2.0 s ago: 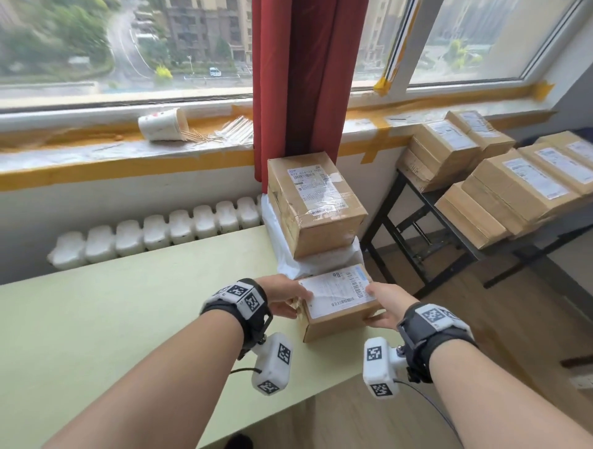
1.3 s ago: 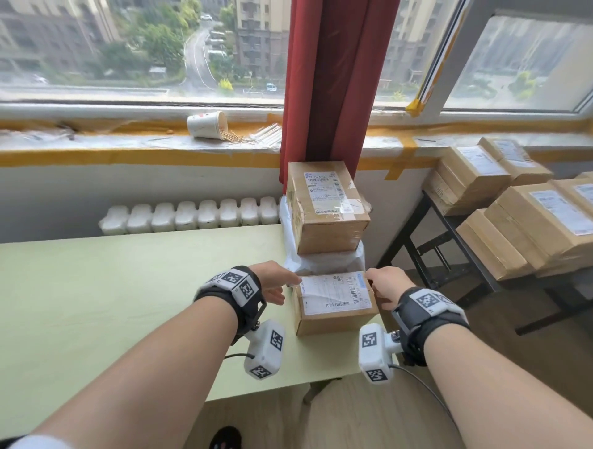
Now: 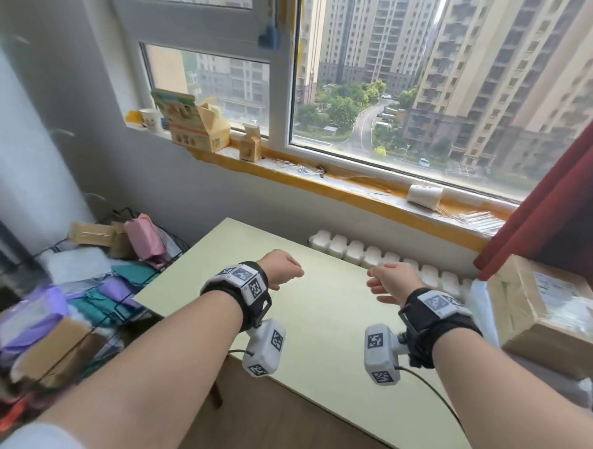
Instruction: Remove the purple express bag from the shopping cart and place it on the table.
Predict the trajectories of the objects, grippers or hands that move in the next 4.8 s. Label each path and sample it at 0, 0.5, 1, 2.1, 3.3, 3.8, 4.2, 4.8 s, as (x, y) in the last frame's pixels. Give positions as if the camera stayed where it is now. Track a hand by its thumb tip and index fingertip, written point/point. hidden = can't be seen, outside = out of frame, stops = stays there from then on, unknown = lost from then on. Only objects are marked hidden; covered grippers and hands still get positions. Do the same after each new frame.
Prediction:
purple express bag with label: (32, 318) (32, 318) (32, 318) (32, 318) (32, 318) (30, 316) (41, 280) (95, 228)
left hand: (300, 271)/(304, 272) (181, 256)/(188, 257) (76, 271)/(81, 272) (3, 259)/(11, 265) (21, 310)/(23, 310) (23, 308)/(25, 307) (38, 268)/(39, 266) (94, 226)/(98, 226)
right hand: (373, 272)/(368, 275) (257, 248)/(250, 252) (167, 248)/(161, 252) (99, 225)/(98, 228) (39, 304)/(65, 299) (36, 310)/(53, 301) (52, 271)/(60, 269) (109, 214)/(107, 212)

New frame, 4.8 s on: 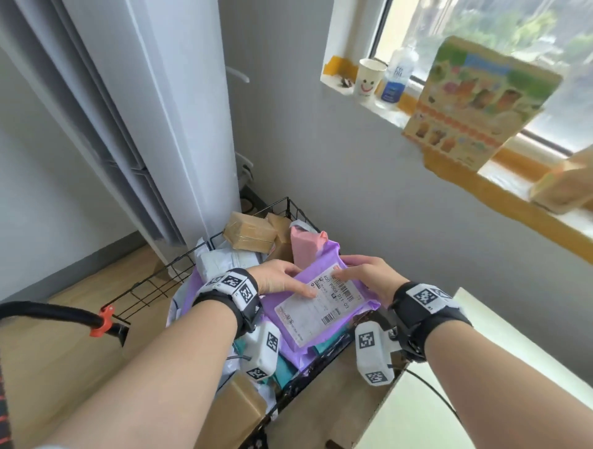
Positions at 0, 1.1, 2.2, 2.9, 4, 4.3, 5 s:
purple express bag with label: (318, 304) outside outside outside outside outside outside
left hand: (315, 299)/(309, 284) outside outside outside outside outside outside
right hand: (336, 279)/(329, 267) outside outside outside outside outside outside

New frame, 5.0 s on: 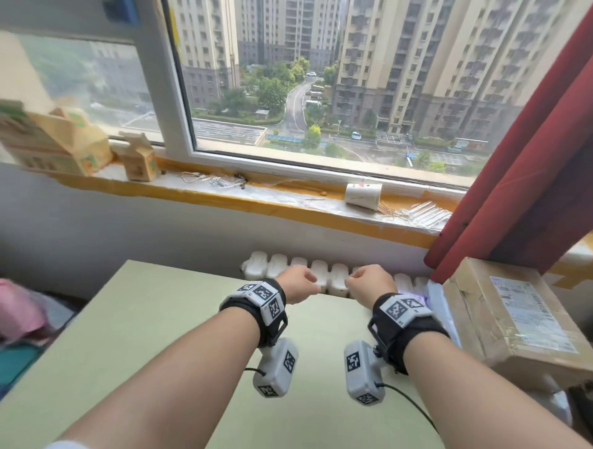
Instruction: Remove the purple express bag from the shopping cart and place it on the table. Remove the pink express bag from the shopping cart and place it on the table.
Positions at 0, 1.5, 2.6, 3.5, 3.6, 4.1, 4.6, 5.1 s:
pink express bag with label: (17, 310) (17, 310) (17, 310) (8, 318) (6, 320) outside outside outside
left hand: (320, 285)/(316, 279) outside outside outside outside outside outside outside
right hand: (351, 283)/(346, 288) outside outside outside outside outside outside outside

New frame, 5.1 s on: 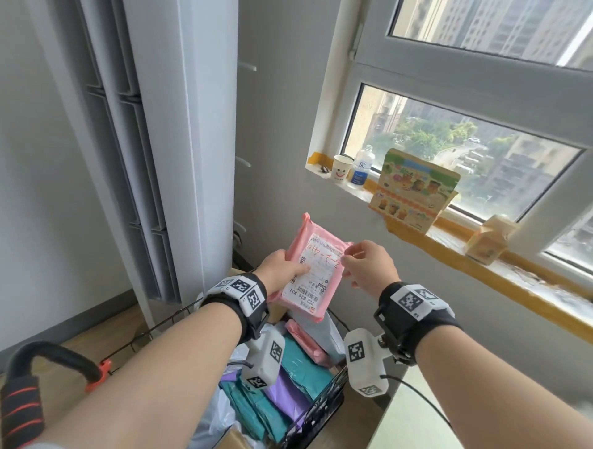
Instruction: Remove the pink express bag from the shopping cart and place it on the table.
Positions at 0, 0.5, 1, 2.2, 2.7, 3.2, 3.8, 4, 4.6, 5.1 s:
pink express bag with label: (313, 268) (415, 318) (555, 414) outside outside outside outside outside stops
left hand: (309, 267)/(301, 263) (409, 313)/(409, 293) (540, 405)/(548, 377) outside outside outside outside outside outside outside
right hand: (346, 257)/(344, 256) (430, 284)/(434, 248) (564, 411)/(555, 370) outside outside outside outside outside outside outside

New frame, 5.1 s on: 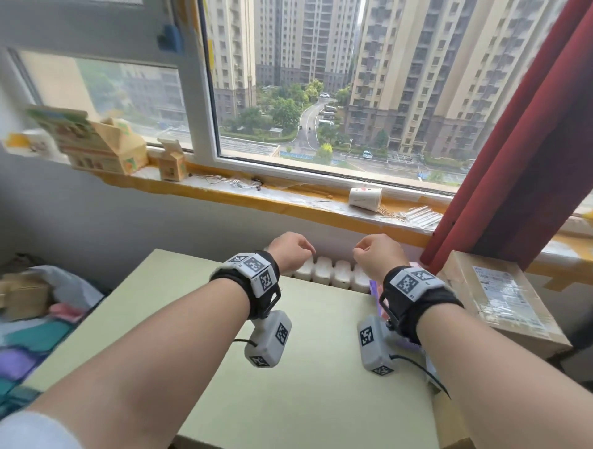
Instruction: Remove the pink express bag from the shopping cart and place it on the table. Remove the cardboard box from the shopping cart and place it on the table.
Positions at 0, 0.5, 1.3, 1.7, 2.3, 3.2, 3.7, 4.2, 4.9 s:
left hand: (307, 250)/(317, 255) (195, 245)/(206, 248) outside outside outside outside outside outside outside
right hand: (358, 248)/(352, 253) (253, 234)/(251, 242) (1, 270)/(11, 280) outside outside outside outside outside outside

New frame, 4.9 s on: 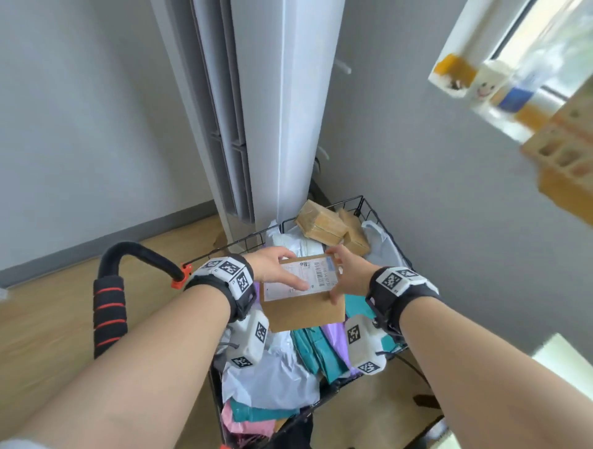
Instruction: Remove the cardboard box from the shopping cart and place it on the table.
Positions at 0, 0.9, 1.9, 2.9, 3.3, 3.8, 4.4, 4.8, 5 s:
cardboard box with label: (301, 293) (448, 368) outside hidden hidden hidden hidden hidden hidden
left hand: (305, 288)/(293, 258) (431, 395)/(455, 308) outside unknown
right hand: (330, 303)/(329, 252) (483, 423)/(536, 325) unknown

